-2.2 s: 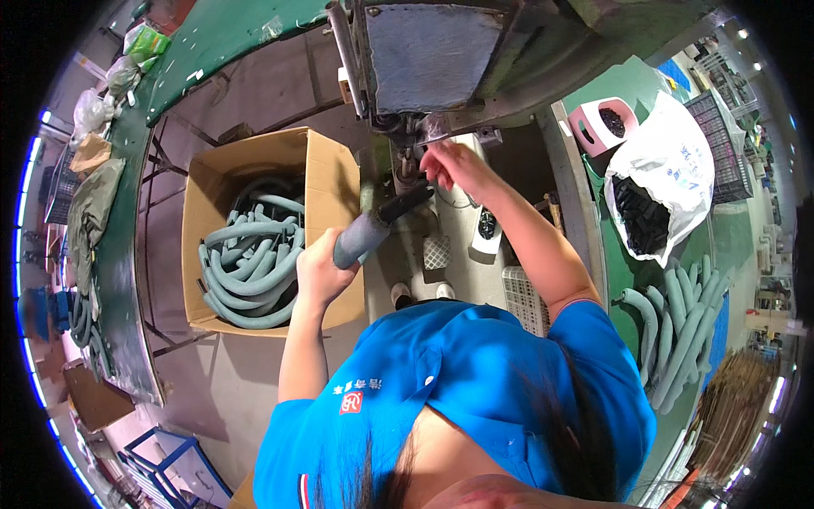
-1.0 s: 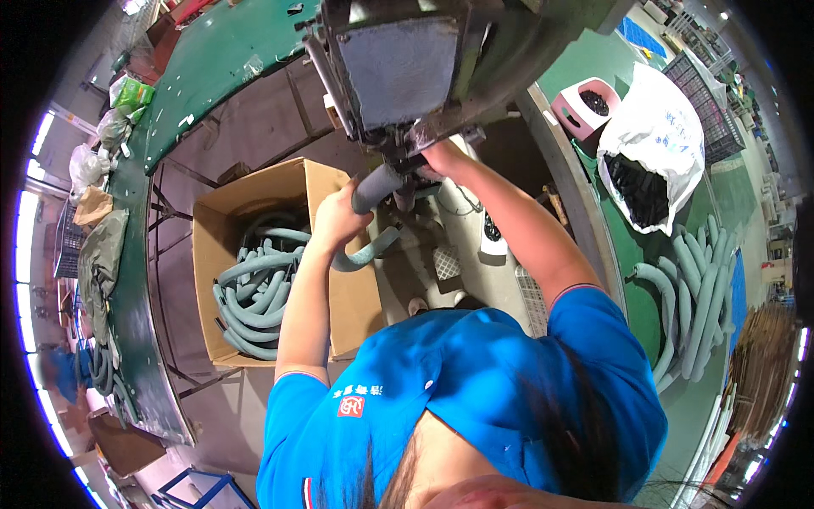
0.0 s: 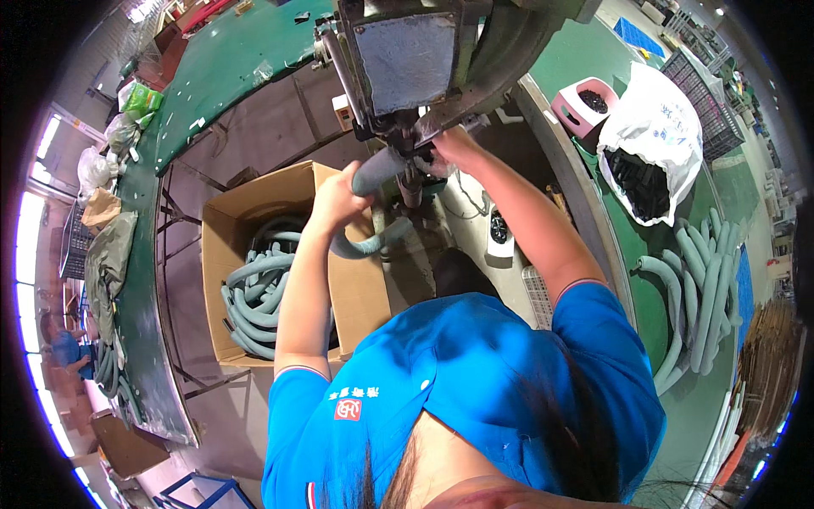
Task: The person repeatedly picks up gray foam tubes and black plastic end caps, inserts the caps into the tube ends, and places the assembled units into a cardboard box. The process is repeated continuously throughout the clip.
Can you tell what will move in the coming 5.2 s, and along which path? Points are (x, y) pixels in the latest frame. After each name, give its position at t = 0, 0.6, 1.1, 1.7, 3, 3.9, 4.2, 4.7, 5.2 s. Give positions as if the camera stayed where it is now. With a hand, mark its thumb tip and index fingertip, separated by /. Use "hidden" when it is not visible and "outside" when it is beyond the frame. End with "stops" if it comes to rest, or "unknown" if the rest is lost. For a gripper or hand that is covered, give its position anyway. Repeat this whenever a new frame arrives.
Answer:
gray foam tube with black end caps: (343, 214) (379, 313) (388, 290) (339, 328) (376, 326) hidden hidden hidden hidden
gray foam tube: (674, 303) (674, 303) (674, 303) (674, 303) (674, 303) (674, 303) (692, 295) (620, 255) (490, 294)
left hand: (370, 196)/(363, 177) (404, 319)/(404, 293) (409, 297)/(419, 273) (274, 315)/(251, 302) (443, 313)/(425, 284) (411, 288)/(420, 248) (469, 291)/(487, 266) (550, 292)/(559, 237) (512, 313)/(495, 272)
right hand: (425, 136)/(427, 147) (448, 249)/(440, 276) (466, 230)/(452, 252) (516, 217)/(516, 209) (520, 228)/(500, 235) (658, 289)/(666, 279) (641, 266)/(643, 256) (620, 267)/(618, 237) (614, 179)/(616, 180)

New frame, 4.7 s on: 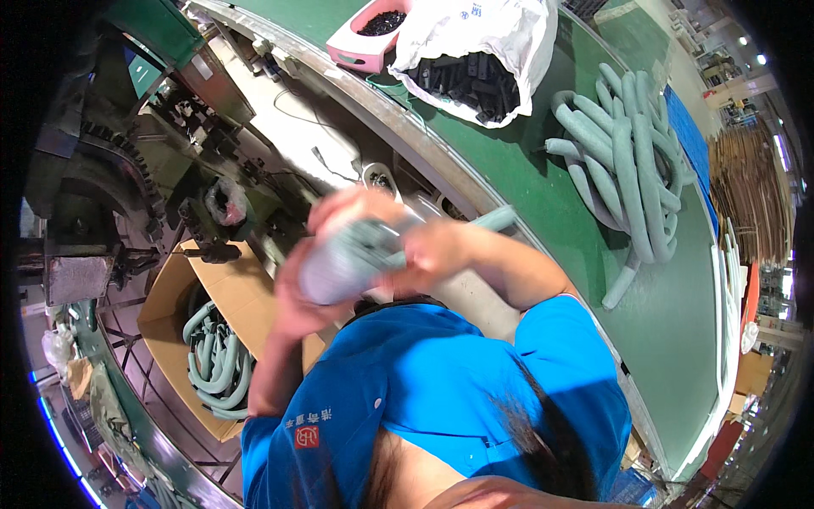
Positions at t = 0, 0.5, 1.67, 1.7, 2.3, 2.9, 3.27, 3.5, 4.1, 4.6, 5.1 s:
gray foam tube: (382, 248) (275, 339) (180, 384) (179, 384) (194, 369) (176, 353) (184, 352) (177, 353) (164, 327) (162, 318) (166, 320)
black plastic end cap: hidden hidden (255, 314) (255, 318) (266, 344) (232, 291) (227, 287) (212, 283) (212, 248) (216, 236) (225, 220)
left hand: (347, 307)/(321, 248) (308, 351)/(276, 319) (251, 377)/(233, 358) (250, 379)/(232, 359) (258, 379)/(251, 354) (231, 353)/(213, 337) (228, 351)/(215, 338) (216, 346)/(205, 336) (206, 312)/(194, 298) (205, 293)/(196, 275) (211, 284)/(201, 269)
right hand: (379, 270)/(351, 237) (458, 92)/(463, 91) (241, 311)/(252, 315) (240, 313)/(251, 315) (248, 331)/(263, 332) (237, 189)/(239, 183) (219, 201)/(222, 201) (196, 239)/(200, 238) (208, 215)/(219, 217) (220, 191)/(214, 188) (223, 181)/(230, 182)

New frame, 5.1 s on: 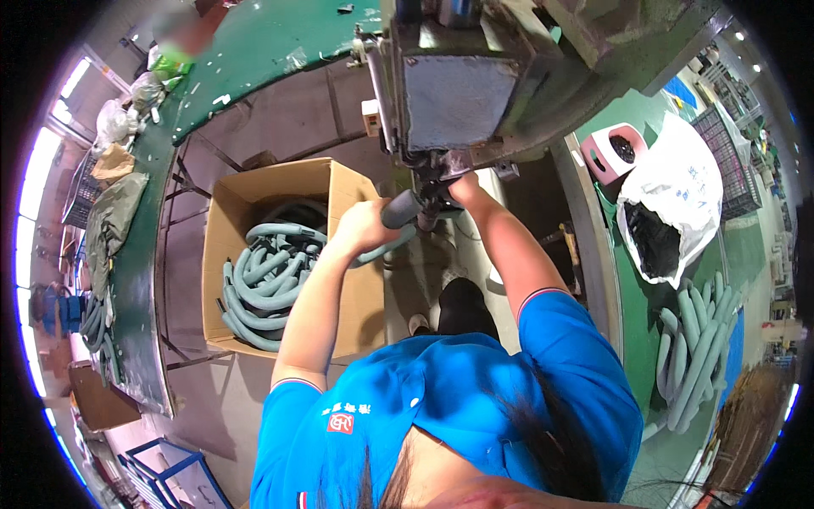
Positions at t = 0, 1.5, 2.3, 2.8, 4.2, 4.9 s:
gray foam tube: (371, 232) (368, 294) (448, 319) (546, 343) (536, 347) (484, 334)
black plastic end cap: (435, 191) (456, 274) (456, 291) (462, 243) (469, 233) (458, 254)
left hand: (397, 232)/(389, 210) (383, 310)/(386, 286) (440, 318)/(442, 295) (438, 280)/(414, 248) (588, 317)/(569, 258) (500, 317)/(491, 287)
right hand: (446, 157)/(444, 162) (471, 196)/(451, 220) (602, 261)/(585, 257) (537, 354)/(539, 341) (511, 359)/(511, 342) (633, 226)/(637, 230)

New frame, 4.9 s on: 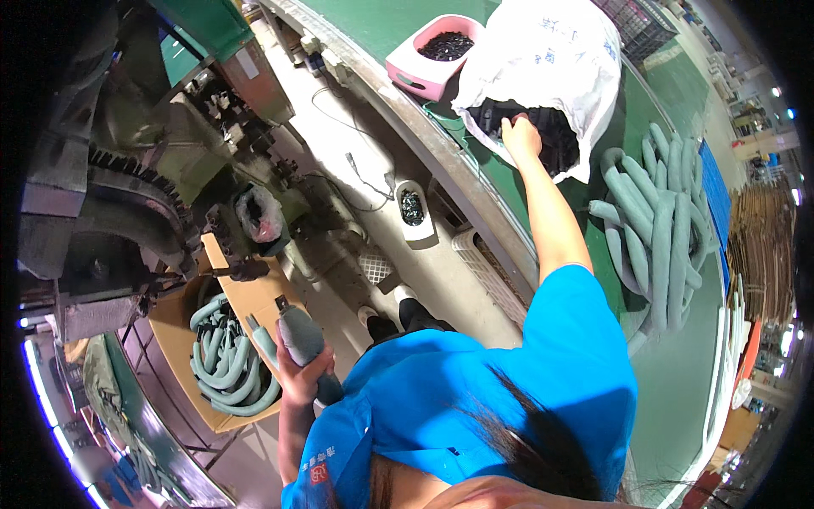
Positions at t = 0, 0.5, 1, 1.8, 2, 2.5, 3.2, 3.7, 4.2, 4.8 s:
gray foam tube: (318, 375) (309, 394) (289, 423) (283, 436) (281, 435) (289, 434) (258, 405) (224, 359) (219, 359) (231, 360)
black plastic end cap: (252, 321) (263, 304) (275, 315) (271, 331) (269, 329) (271, 322) hidden hidden hidden hidden
black plastic end cap: hidden (498, 151) (341, 320) (304, 338) (312, 339) (323, 379) (272, 303) (222, 258) (233, 245) (236, 257)
left hand: (329, 350)/(306, 325) (341, 375)/(319, 331) (333, 406)/(324, 339) (334, 425)/(330, 367) (332, 429)/(327, 370) (346, 443)/(347, 390) (271, 371)/(283, 364) (225, 325)/(240, 314) (222, 316)/(237, 295) (229, 307)/(240, 287)
right hand: (506, 125)/(516, 125) (493, 148)/(493, 146) (336, 305)/(347, 292) (291, 317)/(308, 308) (302, 314)/(320, 309) (307, 354)/(321, 346) (251, 279)/(269, 282) (218, 234)/(217, 217) (232, 215)/(237, 207) (229, 229)/(235, 217)

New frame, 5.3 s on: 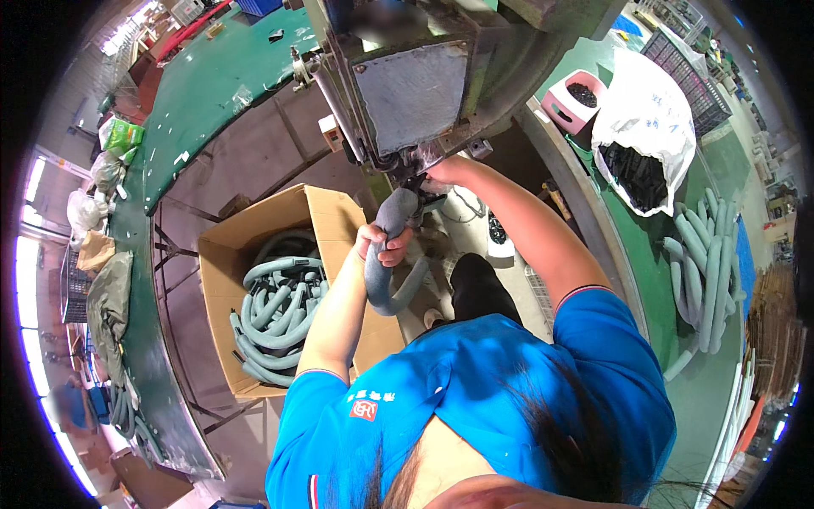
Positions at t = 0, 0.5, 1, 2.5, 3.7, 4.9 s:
gray foam tube: (378, 282) (383, 282) (380, 313) (271, 303) stops
black plastic end cap: (415, 182) (414, 181) (438, 250) hidden hidden hidden
left hand: (380, 238)/(414, 201) (379, 239)/(417, 211) (407, 311)/(409, 275) (430, 344)/(419, 325) (425, 349)/(414, 330) (415, 363)/(405, 346)
right hand: (409, 159)/(414, 167) (408, 154)/(409, 157) (423, 226)/(431, 244) (407, 172)/(405, 170) (426, 159)/(422, 156) (421, 156)/(422, 153)

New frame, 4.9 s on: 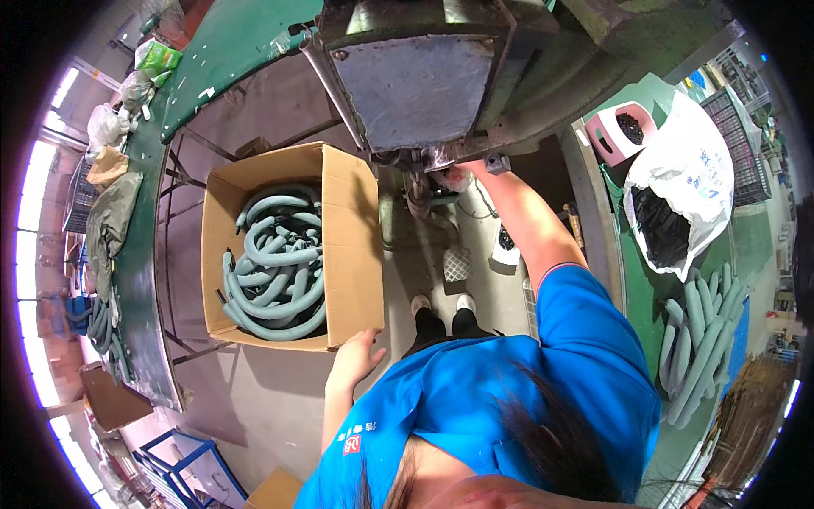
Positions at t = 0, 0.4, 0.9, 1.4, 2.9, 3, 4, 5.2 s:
gray foam tube: hidden hidden hidden hidden (504, 330) (498, 333) (443, 311) (435, 326)
black plastic end cap: hidden hidden hidden hidden hidden hidden (566, 270) (546, 281)
left hand: (383, 351)/(377, 332) (389, 344)/(385, 323) (398, 348)/(393, 326) (416, 335)/(417, 312) (497, 331)/(503, 296) (495, 335)/(498, 299) (458, 327)/(464, 286) (453, 341)/(461, 308)
right hand: (445, 142)/(447, 140) (441, 142)/(445, 141) (415, 170)/(416, 173) (548, 206)/(553, 203) (636, 233)/(635, 232) (636, 226)/(636, 226) (591, 251)/(577, 256) (572, 253)/(576, 272)

